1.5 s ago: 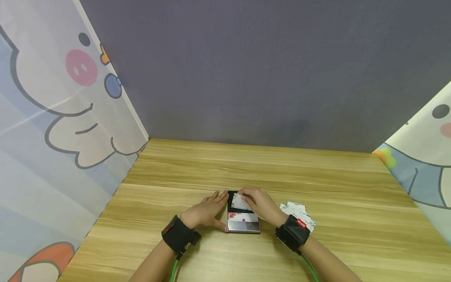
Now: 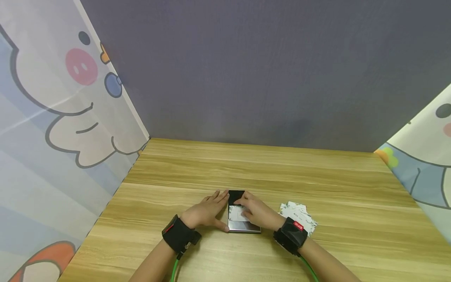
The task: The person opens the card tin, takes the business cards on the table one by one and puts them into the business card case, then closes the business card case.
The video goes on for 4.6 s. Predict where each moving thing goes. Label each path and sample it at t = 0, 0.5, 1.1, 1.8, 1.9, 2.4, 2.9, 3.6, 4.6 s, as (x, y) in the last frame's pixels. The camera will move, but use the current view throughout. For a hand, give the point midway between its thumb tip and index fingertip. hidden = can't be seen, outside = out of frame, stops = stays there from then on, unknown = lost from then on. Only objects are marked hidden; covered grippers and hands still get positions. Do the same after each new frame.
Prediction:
right hand: (237, 212) (242, 216) (245, 224) (260, 215) (265, 215) (283, 217) (292, 220) (292, 218) (290, 209)

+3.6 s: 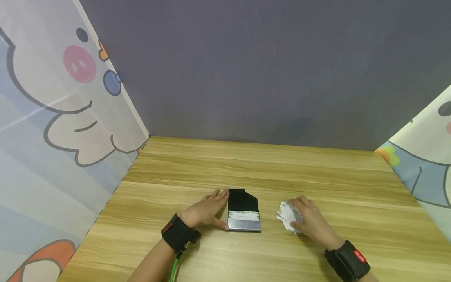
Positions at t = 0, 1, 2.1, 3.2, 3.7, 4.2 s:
white business card with leafy corners: (290, 213) (287, 211) (256, 201) (243, 206) (242, 211) (242, 214)
right hand: (293, 217) (291, 209) (257, 198) (244, 204) (244, 209) (243, 216)

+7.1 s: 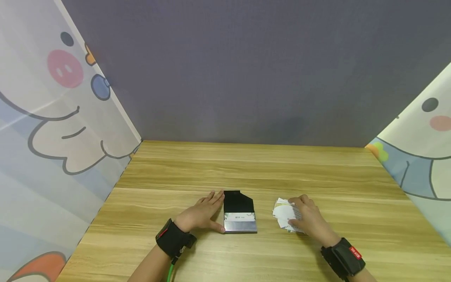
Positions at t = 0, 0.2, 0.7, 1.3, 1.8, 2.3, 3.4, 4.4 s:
white business card with yellow swoosh: (287, 212) (287, 213) (286, 209) (276, 203) (257, 199) (242, 200) (238, 207) (238, 213)
right hand: (292, 216) (293, 216) (294, 209) (283, 202) (261, 199) (245, 199) (239, 206) (240, 213)

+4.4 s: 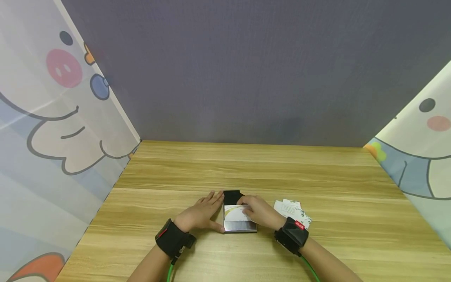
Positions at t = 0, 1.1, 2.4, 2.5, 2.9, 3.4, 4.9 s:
right hand: (240, 213) (251, 213) (291, 217) (291, 217) (291, 217) (291, 217) (291, 213)

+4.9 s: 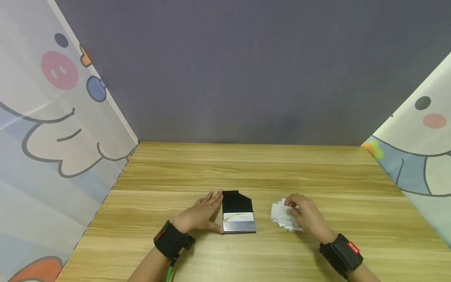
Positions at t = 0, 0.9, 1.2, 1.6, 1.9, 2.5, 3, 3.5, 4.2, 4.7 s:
white business card with gray text: (285, 212) (283, 209) (279, 206) (262, 201) (250, 200) (237, 204) (237, 208) (237, 212) (237, 217) (237, 217)
right hand: (289, 213) (290, 209) (283, 205) (268, 199) (255, 199) (240, 202) (240, 204) (239, 210) (240, 218) (241, 218)

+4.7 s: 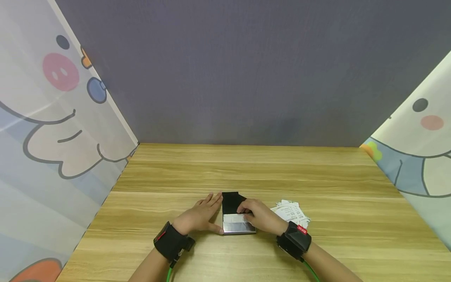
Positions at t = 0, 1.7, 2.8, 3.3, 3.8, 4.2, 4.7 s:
white business card with yellow swoosh: hidden (280, 213) (283, 210) (282, 208) (274, 204) (261, 201) (245, 201)
right hand: (241, 219) (282, 218) (282, 213) (282, 208) (275, 202) (262, 200) (246, 201)

